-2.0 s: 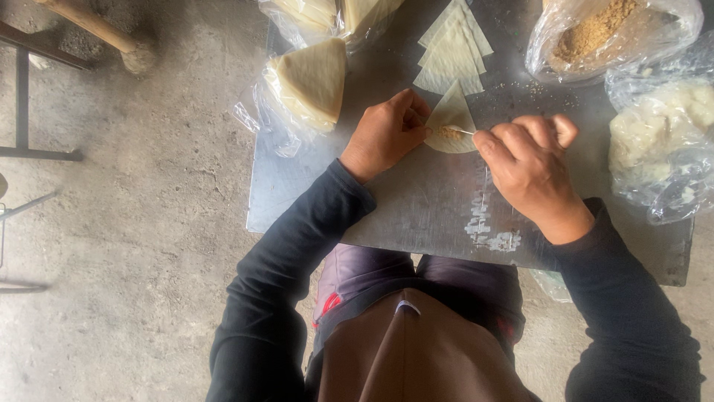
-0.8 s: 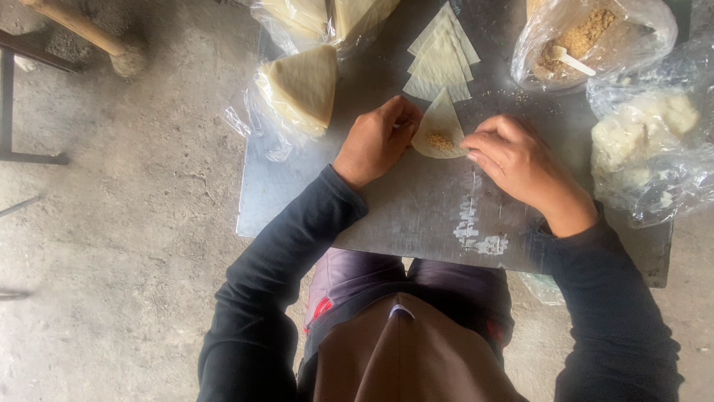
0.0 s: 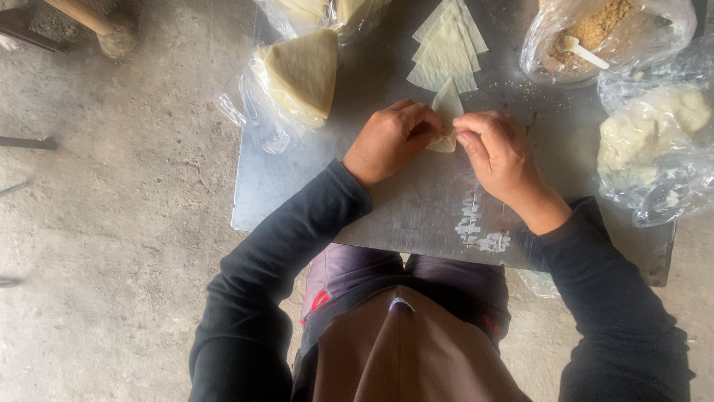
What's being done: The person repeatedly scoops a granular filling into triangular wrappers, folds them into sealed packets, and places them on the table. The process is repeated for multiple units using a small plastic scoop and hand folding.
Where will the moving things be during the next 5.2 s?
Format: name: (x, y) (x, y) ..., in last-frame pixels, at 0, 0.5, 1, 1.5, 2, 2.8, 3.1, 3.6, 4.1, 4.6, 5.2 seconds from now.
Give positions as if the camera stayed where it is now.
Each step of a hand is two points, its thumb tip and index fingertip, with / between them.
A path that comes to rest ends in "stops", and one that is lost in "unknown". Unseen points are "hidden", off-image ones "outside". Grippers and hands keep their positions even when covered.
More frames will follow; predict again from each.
left hand: (432, 133)/(435, 123) (433, 139)/(437, 127) (436, 153)/(441, 131) (436, 152)/(439, 134) (441, 133)/(436, 117) (440, 136)/(436, 125) (438, 129)/(433, 119) (441, 123)/(433, 114) (440, 120)/(435, 108) (436, 133)/(431, 122) (434, 117)/(437, 97)
right hand: (459, 136)/(460, 124) (448, 143)/(447, 137) (448, 145)/(447, 135) (454, 142)/(454, 135) (459, 136)/(461, 129) (445, 146)/(453, 137) (445, 140)/(454, 136) (445, 128)/(453, 128) (453, 123)/(456, 118) (445, 137)/(453, 133) (439, 135)/(454, 87)

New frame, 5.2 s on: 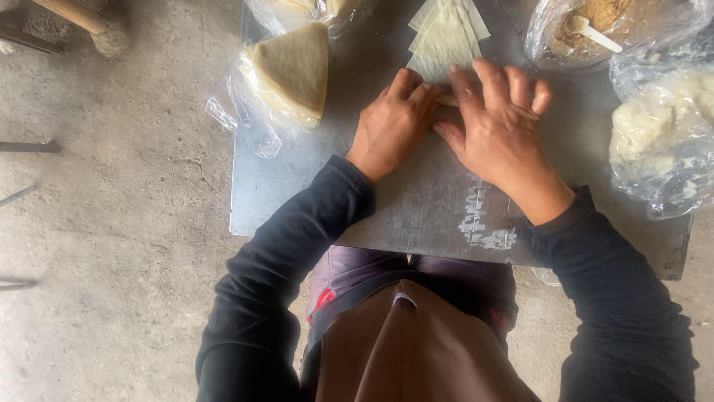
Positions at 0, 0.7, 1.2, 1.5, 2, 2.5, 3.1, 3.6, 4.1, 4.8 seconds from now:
small white plastic scoop: (597, 36) (597, 36) (597, 36) (597, 36) (597, 36) (597, 36) (597, 36) (583, 32) (568, 38) (614, 39)
triangular pastry wrapper: (445, 99) (698, 181) hidden hidden hidden hidden hidden hidden hidden hidden
triangular pastry wrapper: (444, 54) (444, 54) (444, 54) (444, 54) (444, 48) outside (453, 98) (453, 108) stops
left hand: (435, 110)/(437, 88) (407, 73)/(398, 63) (409, 66)/(394, 60) (410, 61)/(399, 56) (418, 52)/(406, 50) (418, 52)/(412, 49) (430, 97)/(417, 75) (422, 114)/(416, 90) stops
right hand: (440, 127)/(456, 76) (633, 189)/(640, 184) (610, 243)/(602, 250) (706, 252)/(704, 245) (442, 109)/(458, 71) outside (451, 123)/(455, 104) (593, 57)/(594, 52) (582, 47)/(577, 51) (625, 52)/(621, 48)

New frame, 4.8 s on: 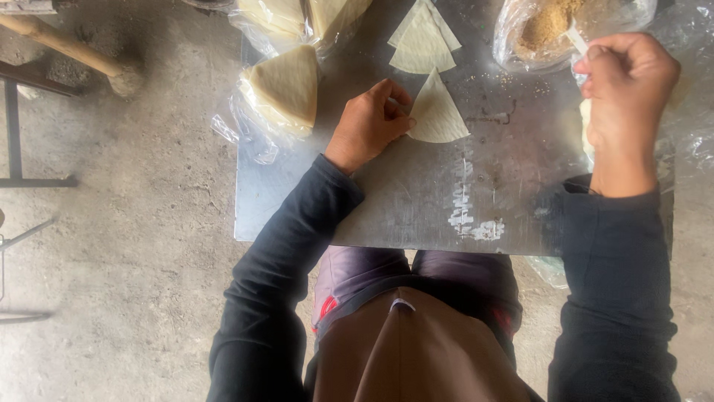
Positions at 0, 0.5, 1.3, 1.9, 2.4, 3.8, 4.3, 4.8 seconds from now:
small white plastic scoop: (577, 40) (456, 114) (441, 119) (474, 91) (532, 44) stops
left hand: (410, 122)/(403, 103) (409, 125)/(403, 105) (412, 123)/(405, 105) (410, 121)/(410, 103) (416, 114)/(415, 102) (420, 121)/(422, 111) (426, 121)/(424, 115) (428, 129)/(431, 120)
right hand: (593, 52)/(588, 49) (483, 121)/(482, 118) (475, 132)/(473, 131) (512, 112)/(518, 110) (537, 91)/(538, 78) (461, 132)/(459, 124) (446, 134)/(446, 120) (442, 148)/(441, 129)

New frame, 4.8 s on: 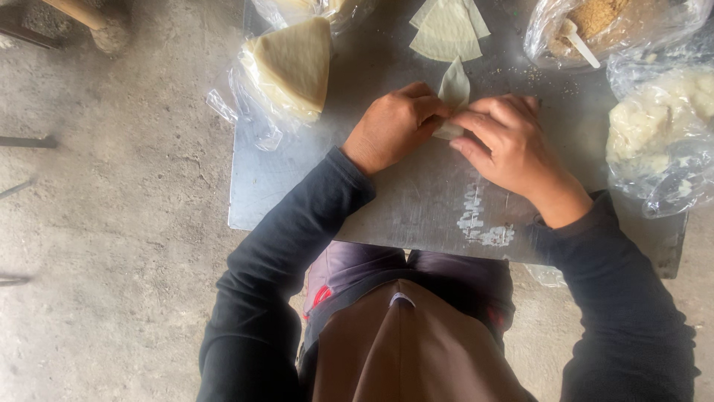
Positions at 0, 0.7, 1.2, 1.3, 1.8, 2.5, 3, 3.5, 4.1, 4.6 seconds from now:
triangular pastry wrapper: (453, 103) (455, 98) (454, 103) (454, 104) (455, 110) (453, 101) (456, 98) (454, 95) (458, 89) (452, 107)
left hand: (440, 121)/(445, 113) (446, 128)/(446, 113) (443, 122)/(442, 111) (441, 121)/(442, 110) (445, 110)/(435, 94) (442, 118)/(436, 108) (444, 108)/(437, 100) (444, 102)/(440, 93) (442, 100)/(446, 80) (437, 108)/(437, 97)
right hand: (453, 143)/(454, 123) (453, 136)/(457, 121) (459, 125)/(458, 120) (460, 123)/(460, 119) (462, 115)/(466, 110) (449, 128)/(460, 118) (451, 120)/(460, 112) (455, 111)/(466, 109) (464, 101)/(469, 96) (455, 118)/(463, 110)

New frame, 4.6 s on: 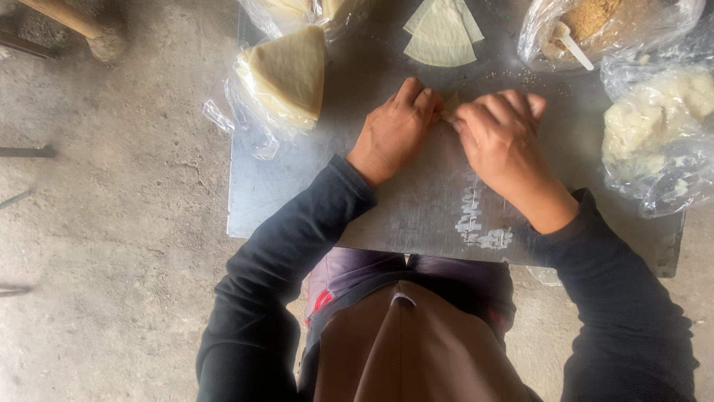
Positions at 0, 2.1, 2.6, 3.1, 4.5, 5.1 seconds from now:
small white plastic scoop: (573, 47) (573, 47) (573, 47) hidden (572, 29) (568, 35)
triangular pastry wrapper: (440, 40) (440, 40) (438, 14) outside (455, 106) (456, 107)
left hand: (433, 111)/(433, 101) (416, 41)/(405, 39) (421, 44)/(413, 39) (426, 51)/(425, 50) (431, 109)/(424, 91) (430, 110)/(424, 91)

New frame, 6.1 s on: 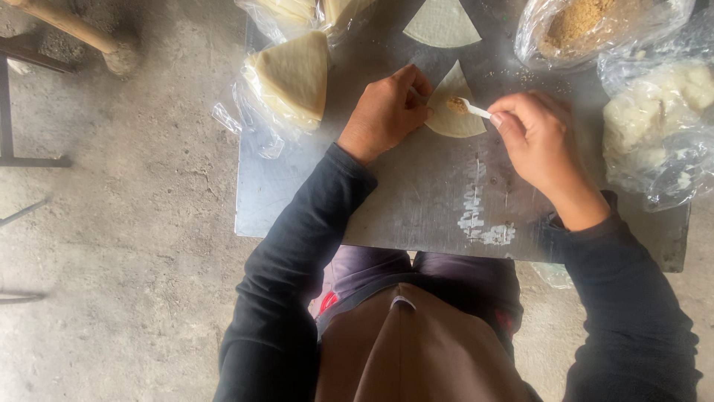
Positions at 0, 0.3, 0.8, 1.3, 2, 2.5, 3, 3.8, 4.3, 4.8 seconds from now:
small white plastic scoop: (471, 108) (465, 110) (461, 114) (473, 109) (462, 111) (519, 68) (571, 44) stops
left hand: (428, 112)/(423, 93) (427, 112)/(423, 93) (428, 110)/(425, 92) (423, 110)/(424, 93) (426, 110)/(424, 92) (427, 109)/(424, 93) (429, 103)/(429, 86) (436, 107)/(435, 95) (442, 112)/(439, 97) (443, 116)/(442, 113)
right hand: (493, 113)/(497, 114) (493, 119)/(488, 120) (489, 122)/(482, 123) (506, 115)/(502, 118) (494, 118)/(486, 123) (555, 90)/(555, 86) (505, 123)/(508, 111) (482, 118)/(477, 110) (457, 126)/(461, 116) (455, 135)/(456, 123)

